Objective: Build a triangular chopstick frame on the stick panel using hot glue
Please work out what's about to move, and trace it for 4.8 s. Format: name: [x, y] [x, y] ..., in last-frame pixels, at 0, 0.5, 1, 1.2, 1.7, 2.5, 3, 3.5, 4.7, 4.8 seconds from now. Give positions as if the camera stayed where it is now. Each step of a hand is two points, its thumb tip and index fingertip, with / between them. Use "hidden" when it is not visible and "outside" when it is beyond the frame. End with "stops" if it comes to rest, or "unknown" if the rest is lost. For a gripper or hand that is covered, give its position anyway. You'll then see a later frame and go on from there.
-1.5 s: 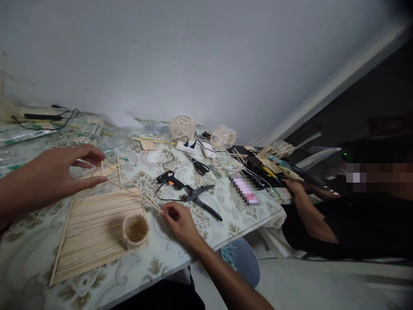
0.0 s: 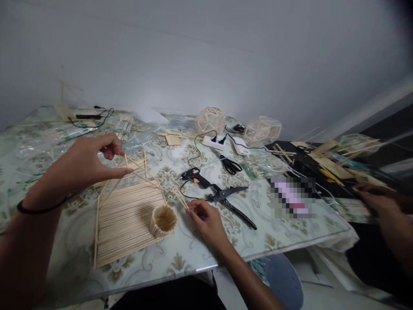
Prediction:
short wooden chopstick piece: [181, 201] [181, 198] [182, 197] [182, 199] [176, 180] [156, 154] [158, 158] [160, 161] [141, 180] [142, 175]
short wooden chopstick piece: [183, 198] [183, 196] [183, 196] [183, 196] [178, 178] [157, 151] [157, 155] hidden hidden hidden
left hand: [131, 169]/[117, 157] [136, 176]/[129, 158] [135, 178]/[132, 160] [133, 179]/[131, 158] [95, 178]/[100, 184] [133, 192]/[127, 168] [118, 179]/[124, 172] [113, 177]/[120, 181] [134, 195]/[137, 192] [136, 199]/[138, 196]
right hand: [187, 209]/[187, 208] [186, 208]/[187, 205] [188, 207]/[185, 202] [188, 206]/[184, 204] [178, 190]/[177, 189] [162, 159]/[163, 155] [161, 162]/[164, 156] [164, 164]/[166, 158] [141, 174]/[148, 176] [138, 184]/[142, 186]

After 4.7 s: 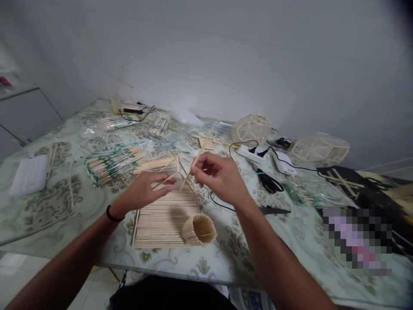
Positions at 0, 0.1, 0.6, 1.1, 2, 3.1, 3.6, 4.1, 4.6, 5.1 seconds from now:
short wooden chopstick piece: [188, 175] [188, 170] [178, 183] [174, 181] [175, 180] [176, 180] [176, 175] stops
left hand: [173, 187]/[174, 185] [174, 191]/[174, 189] [173, 196]/[170, 198] [172, 198]/[168, 200] [168, 192]/[169, 193] [170, 187]/[172, 192] [176, 183]/[175, 182] [180, 179]/[178, 181] [183, 176]/[180, 179] [180, 177]/[172, 174]
right hand: [191, 169]/[195, 172] [184, 178]/[187, 180] [177, 182]/[180, 180] [176, 171]/[173, 171] [177, 172]/[176, 174] [177, 171]/[177, 175] [178, 171]/[176, 173] [179, 173]/[177, 173] [179, 172]/[180, 175] [176, 174]/[178, 177]

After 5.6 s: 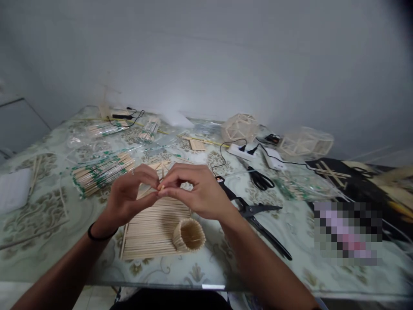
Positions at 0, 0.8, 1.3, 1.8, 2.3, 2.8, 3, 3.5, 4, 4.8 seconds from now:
short wooden chopstick piece: [159, 184] [177, 183] [207, 177] [225, 193] [222, 191] [174, 206] [153, 196] [136, 175] [165, 196] [168, 186]
black long-handled shears: [252, 222] [261, 222] [285, 210] [221, 198] [214, 194] [248, 159] [267, 163] [261, 184] [257, 193] [257, 204]
left hand: [163, 194]/[160, 193] [175, 188]/[172, 190] [208, 182]/[205, 182] [218, 201]/[217, 202] [215, 202]/[197, 207] [195, 178]/[171, 178] [167, 177]/[161, 169] [129, 163]/[123, 159] [165, 199]/[166, 202] [165, 190]/[167, 190]
right hand: [156, 190]/[162, 193] [260, 234]/[252, 208] [270, 204]/[264, 190] [225, 195]/[219, 181] [226, 194]/[218, 189] [232, 161]/[241, 175] [249, 163]/[258, 177] [252, 188]/[255, 192] [253, 195]/[257, 192] [247, 185]/[249, 182]

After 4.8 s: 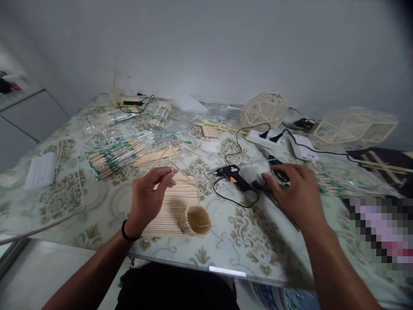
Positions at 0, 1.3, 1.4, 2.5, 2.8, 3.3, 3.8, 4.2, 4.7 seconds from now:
black long-handled shears: [274, 195] [266, 194] stops
left hand: [172, 175]/[174, 175] [171, 183]/[173, 188] [170, 185]/[171, 193] unknown
right hand: [264, 174]/[266, 170] [172, 165]/[162, 164] [172, 164]/[162, 164] [172, 163]/[163, 165] [173, 163]/[166, 164] [172, 165]/[173, 161] [172, 168]/[172, 161] [172, 171]/[177, 169] [172, 176]/[177, 182]

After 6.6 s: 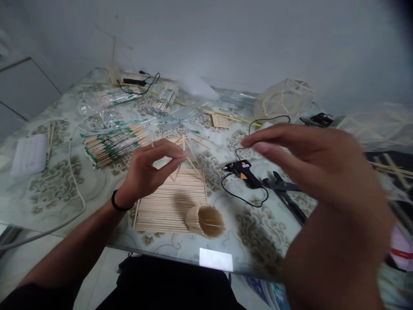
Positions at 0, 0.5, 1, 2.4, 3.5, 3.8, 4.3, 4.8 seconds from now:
short wooden chopstick piece: [177, 171] [176, 172] [174, 173] [170, 163] stops
black hot glue gun: [243, 171] [243, 171] [255, 179] [235, 174] [221, 172] [221, 171] [220, 171] [231, 161]
left hand: [184, 159]/[184, 161] [184, 159]/[184, 162] [185, 160]/[185, 161] [181, 165]/[179, 152] [179, 168]/[173, 157] stops
right hand: [250, 147]/[245, 148] [246, 181]/[247, 180] [248, 187]/[256, 185] [216, 184]/[214, 188] [195, 177]/[216, 184] [195, 175]/[215, 183] [196, 176]/[215, 183] [201, 171]/[214, 173]

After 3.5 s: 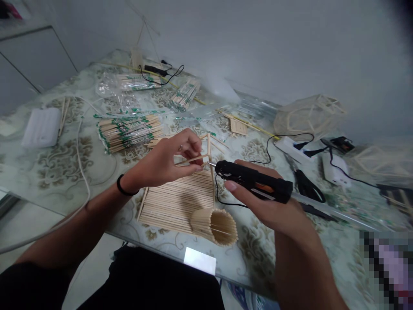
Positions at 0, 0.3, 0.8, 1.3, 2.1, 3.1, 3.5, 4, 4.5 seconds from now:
black hot glue gun: [253, 180] [253, 180] [252, 179] [268, 170] [246, 153] [248, 152] [248, 152] [248, 152] [260, 159]
left hand: [200, 167]/[197, 155] [200, 167]/[198, 155] [200, 168]/[198, 155] [199, 166]/[198, 154] [202, 166]/[200, 160] [206, 165]/[201, 163] stops
right hand: [219, 180]/[238, 191] [219, 178]/[238, 190] [219, 179]/[239, 190] [226, 175]/[238, 179] [208, 161]/[216, 156] [209, 160]/[217, 156] [209, 160]/[218, 155] [208, 159]/[216, 157] [218, 167]/[230, 164]

